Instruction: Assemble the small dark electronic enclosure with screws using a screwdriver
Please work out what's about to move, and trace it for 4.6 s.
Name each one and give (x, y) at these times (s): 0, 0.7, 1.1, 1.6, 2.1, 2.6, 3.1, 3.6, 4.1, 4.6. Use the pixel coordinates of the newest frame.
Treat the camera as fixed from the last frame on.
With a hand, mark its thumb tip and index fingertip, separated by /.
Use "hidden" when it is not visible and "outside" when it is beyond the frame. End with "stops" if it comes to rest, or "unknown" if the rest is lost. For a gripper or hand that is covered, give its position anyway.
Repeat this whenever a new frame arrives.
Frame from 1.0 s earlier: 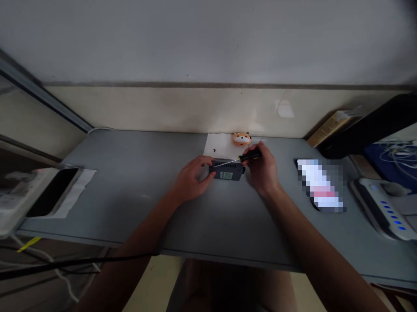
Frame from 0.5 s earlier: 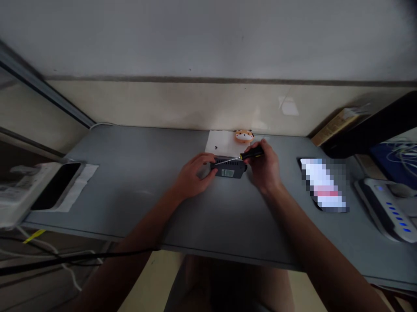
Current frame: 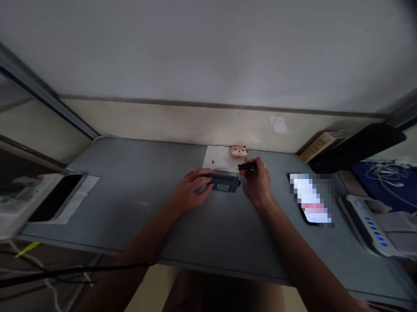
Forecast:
black and yellow screwdriver: (242, 166) (235, 165) (245, 165) (261, 169) (260, 172) (259, 173) (260, 169) (233, 167) (241, 166) (250, 166)
tiny black screw: (212, 160) (212, 160) (212, 160) (212, 160) (212, 160) (212, 160) (212, 160) (213, 162) (218, 162) (226, 162)
left hand: (210, 184)/(212, 185) (208, 183)/(211, 183) (205, 180)/(207, 182) (224, 180)/(225, 180) (225, 182)/(228, 183) (224, 182)/(228, 182) (223, 183)/(230, 184) (216, 185)/(226, 182) (211, 174)/(211, 170) (215, 174)/(215, 172)
right hand: (255, 155)/(248, 164) (245, 159)/(239, 164) (258, 155)/(254, 162) (276, 158)/(272, 166) (274, 158)/(270, 167) (273, 159)/(269, 168) (272, 158)/(269, 165) (240, 164)/(236, 166) (253, 159)/(246, 164) (263, 157)/(256, 165)

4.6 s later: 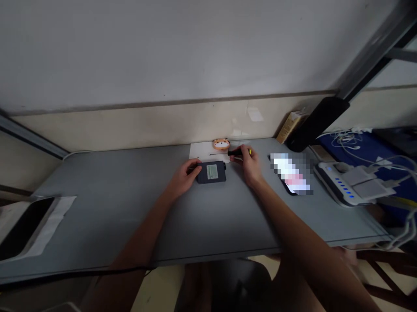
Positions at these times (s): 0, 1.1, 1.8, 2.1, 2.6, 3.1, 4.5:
black and yellow screwdriver: (232, 153) (241, 151) (230, 156) (227, 158) (227, 158) (217, 156) (233, 150)
tiny black screw: (198, 158) (198, 158) (198, 158) (198, 158) (198, 158) (198, 158) (207, 153)
left hand: (201, 167)/(201, 165) (202, 175)/(204, 172) (191, 159)/(199, 161) (190, 164)/(196, 161) (190, 168)/(200, 165) (186, 167)/(199, 166) (201, 174)/(212, 167)
right hand: (241, 141)/(237, 151) (252, 140)/(248, 149) (243, 146)/(240, 151) (238, 149)/(235, 154) (237, 148)/(236, 154) (222, 151)/(220, 154) (245, 138)/(242, 147)

